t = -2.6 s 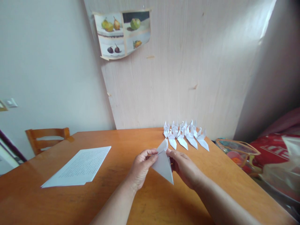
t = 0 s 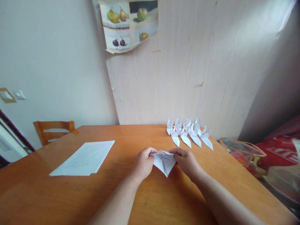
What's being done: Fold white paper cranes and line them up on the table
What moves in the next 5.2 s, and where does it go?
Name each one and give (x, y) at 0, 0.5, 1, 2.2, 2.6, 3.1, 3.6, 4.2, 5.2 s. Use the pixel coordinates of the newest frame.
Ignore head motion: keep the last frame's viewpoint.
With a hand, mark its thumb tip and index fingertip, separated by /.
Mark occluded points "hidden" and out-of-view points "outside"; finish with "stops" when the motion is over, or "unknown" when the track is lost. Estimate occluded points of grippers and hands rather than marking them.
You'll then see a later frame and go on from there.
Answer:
partly folded white origami paper: (165, 162) (166, 166) (167, 167) (169, 174) (167, 174) (163, 173) (164, 173) (166, 176) (168, 181)
left hand: (154, 158)/(159, 154) (153, 165)/(161, 163) (156, 170)/(163, 170) (169, 174)/(168, 167) (159, 167)/(164, 161) (157, 158)/(159, 158) (159, 161)/(162, 160) (155, 159)/(158, 161) (153, 170)/(157, 170)
right hand: (174, 158)/(169, 154) (174, 156)/(172, 158) (175, 163)/(171, 155) (176, 155)/(172, 151) (171, 166)/(166, 163) (168, 167)/(164, 169) (170, 167)/(163, 166) (171, 169)/(162, 167) (169, 172)/(160, 169)

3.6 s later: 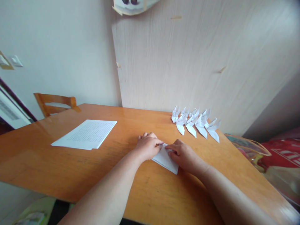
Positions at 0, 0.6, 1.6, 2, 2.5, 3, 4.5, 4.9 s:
partly folded white origami paper: (165, 157) (167, 160) (169, 164) (171, 165) (174, 167) (173, 166) (173, 169) (173, 170)
left hand: (161, 146)/(164, 145) (157, 143)/(160, 146) (155, 153)/(158, 153) (157, 155)/(157, 156) (162, 148)/(164, 146) (164, 148)/(167, 145) (168, 146)/(168, 149) (166, 144)/(166, 147)
right hand: (172, 153)/(165, 151) (173, 154)/(164, 152) (171, 157)/(162, 153) (170, 157)/(164, 150) (170, 152)/(172, 154) (173, 149)/(175, 150) (173, 147)/(175, 152) (175, 144)/(172, 146)

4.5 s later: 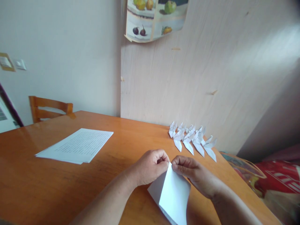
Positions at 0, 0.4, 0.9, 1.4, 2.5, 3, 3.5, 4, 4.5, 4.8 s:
partly folded white origami paper: (172, 193) (173, 193) (166, 177) (170, 179) (163, 175) (174, 186) (174, 183) (172, 183) (169, 166) (167, 170)
left hand: (168, 164)/(167, 168) (165, 162)/(165, 165) (158, 157)/(157, 159) (161, 159)/(160, 161) (159, 156)/(157, 158) (166, 161)/(165, 163) (166, 158)/(166, 163) (169, 158)/(165, 159) (164, 151)/(159, 152) (162, 154)/(159, 150)
right hand: (173, 166)/(174, 171) (175, 163)/(172, 165) (173, 182)/(164, 163) (180, 164)/(170, 159) (162, 189)/(156, 165) (172, 161)/(170, 166) (174, 162)/(177, 170) (174, 161)/(176, 168) (178, 157)/(173, 153) (174, 162)/(171, 160)

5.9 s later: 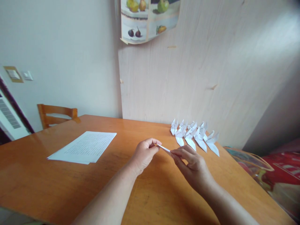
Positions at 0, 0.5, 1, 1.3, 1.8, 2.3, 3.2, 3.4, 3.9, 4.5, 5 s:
partly folded white origami paper: (165, 150) (167, 153) (174, 164) (174, 162) (174, 162) (168, 159) (168, 171) (166, 175) (169, 176) stops
left hand: (160, 147)/(162, 146) (161, 150)/(161, 143) (167, 152)/(164, 142) (163, 146)/(161, 149) (160, 146)/(161, 149) (160, 144)/(158, 146) (162, 151)/(160, 149) (161, 154)/(161, 151) (172, 169)/(172, 164) (171, 175)/(172, 167) (170, 178)/(172, 165)
right hand: (175, 157)/(170, 155) (173, 158)/(169, 155) (177, 151)/(176, 153) (179, 150)/(178, 152) (179, 150)/(179, 153) (177, 150)/(175, 154) (176, 159)/(176, 159) (176, 166)/(176, 166) (177, 167)/(178, 166) (181, 155)/(182, 158) (177, 161)/(177, 159)

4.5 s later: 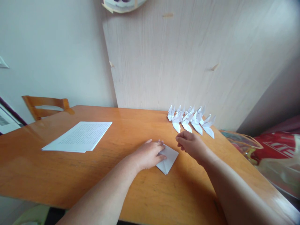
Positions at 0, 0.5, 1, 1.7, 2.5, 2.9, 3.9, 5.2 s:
partly folded white origami paper: (166, 158) (165, 158) (164, 157) (162, 157) (165, 158) (166, 158) (162, 156) (160, 155)
left hand: (166, 158)/(168, 150) (166, 160)/(168, 148) (166, 164)/(161, 142) (156, 152)/(152, 142) (156, 153)/(164, 153) (163, 155)/(162, 154) (156, 153)/(162, 154) (150, 165)/(158, 156)
right hand: (176, 139)/(177, 141) (173, 144)/(173, 143) (173, 146)/(173, 143) (171, 145)/(172, 144) (172, 143)/(172, 143) (177, 141)/(177, 143) (175, 157)/(167, 152) (168, 153)/(169, 158)

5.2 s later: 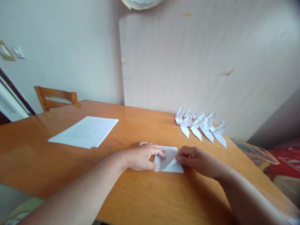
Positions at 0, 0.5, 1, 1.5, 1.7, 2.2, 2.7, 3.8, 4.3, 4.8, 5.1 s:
left hand: (157, 169)/(166, 161) (161, 171)/(168, 163) (160, 170)/(169, 162) (160, 169)/(173, 165) (161, 168)/(173, 168) (160, 168)/(173, 169) (161, 168)/(172, 169) (162, 169)/(172, 171) (162, 170)/(170, 174) (161, 170)/(168, 176) (154, 170)/(169, 177)

